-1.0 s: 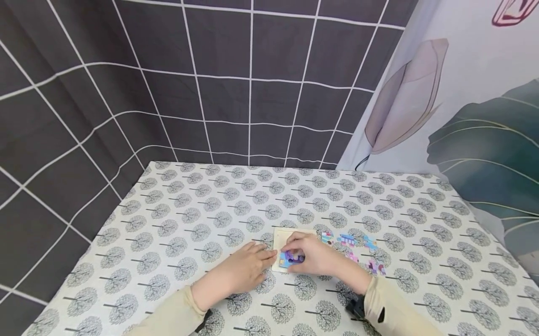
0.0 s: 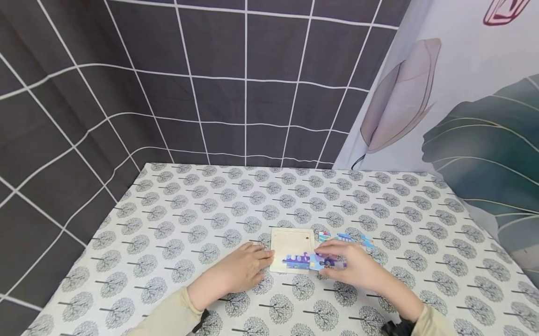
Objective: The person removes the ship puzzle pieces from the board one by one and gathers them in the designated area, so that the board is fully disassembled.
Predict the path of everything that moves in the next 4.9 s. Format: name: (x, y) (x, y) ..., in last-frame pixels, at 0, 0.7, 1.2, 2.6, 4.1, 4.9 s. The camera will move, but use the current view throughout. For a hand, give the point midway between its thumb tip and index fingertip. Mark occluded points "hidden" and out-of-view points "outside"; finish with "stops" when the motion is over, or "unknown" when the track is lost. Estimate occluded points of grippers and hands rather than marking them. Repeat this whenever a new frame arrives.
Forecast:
blue and purple corner puzzle piece with orange spot: (320, 263) (334, 277) (336, 290) (334, 288) stops
right hand: (321, 264) (337, 279) (337, 292) (336, 291) (331, 284) (309, 271)

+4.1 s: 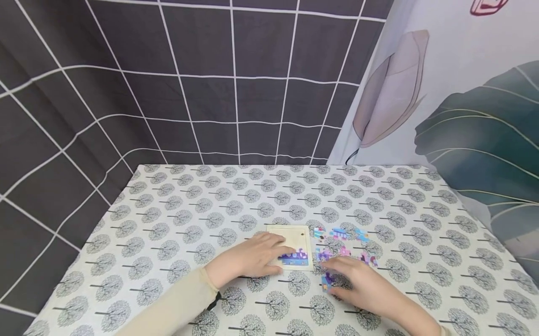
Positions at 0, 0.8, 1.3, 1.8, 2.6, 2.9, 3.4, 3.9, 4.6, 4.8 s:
left hand: (292, 261) (296, 263) (293, 264) (290, 265) (290, 259) (289, 256) (281, 253) (276, 256) (296, 276) (296, 277)
right hand: (326, 279) (304, 267) (289, 267) (284, 267) (285, 260) (287, 259) stops

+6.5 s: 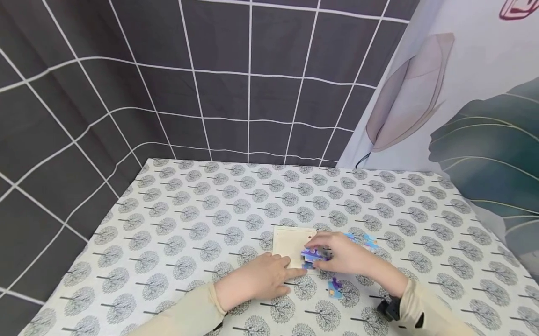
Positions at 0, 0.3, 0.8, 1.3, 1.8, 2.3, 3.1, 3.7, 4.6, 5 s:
blue and purple ship-hull edge puzzle piece: (312, 255) (325, 259) (345, 268) (358, 279) (365, 288) (362, 290) stops
right hand: (313, 258) (325, 262) (342, 273) (358, 284) (364, 293) (362, 296) (357, 292) (330, 265) (310, 262) (309, 264)

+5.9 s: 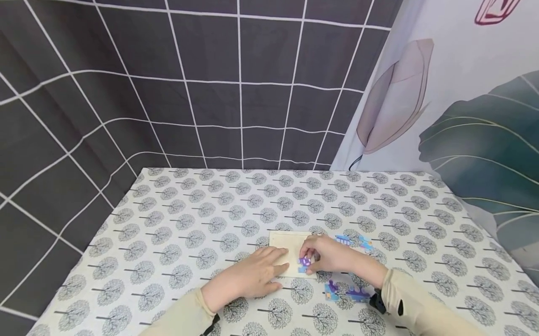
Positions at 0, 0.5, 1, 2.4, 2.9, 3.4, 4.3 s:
blue and purple corner puzzle piece with white marks: (304, 264) (305, 263) (305, 264) (325, 268) (347, 276) (362, 283) hidden
right hand: (307, 269) (308, 269) (307, 269) (326, 272) (347, 281) (363, 288) unknown

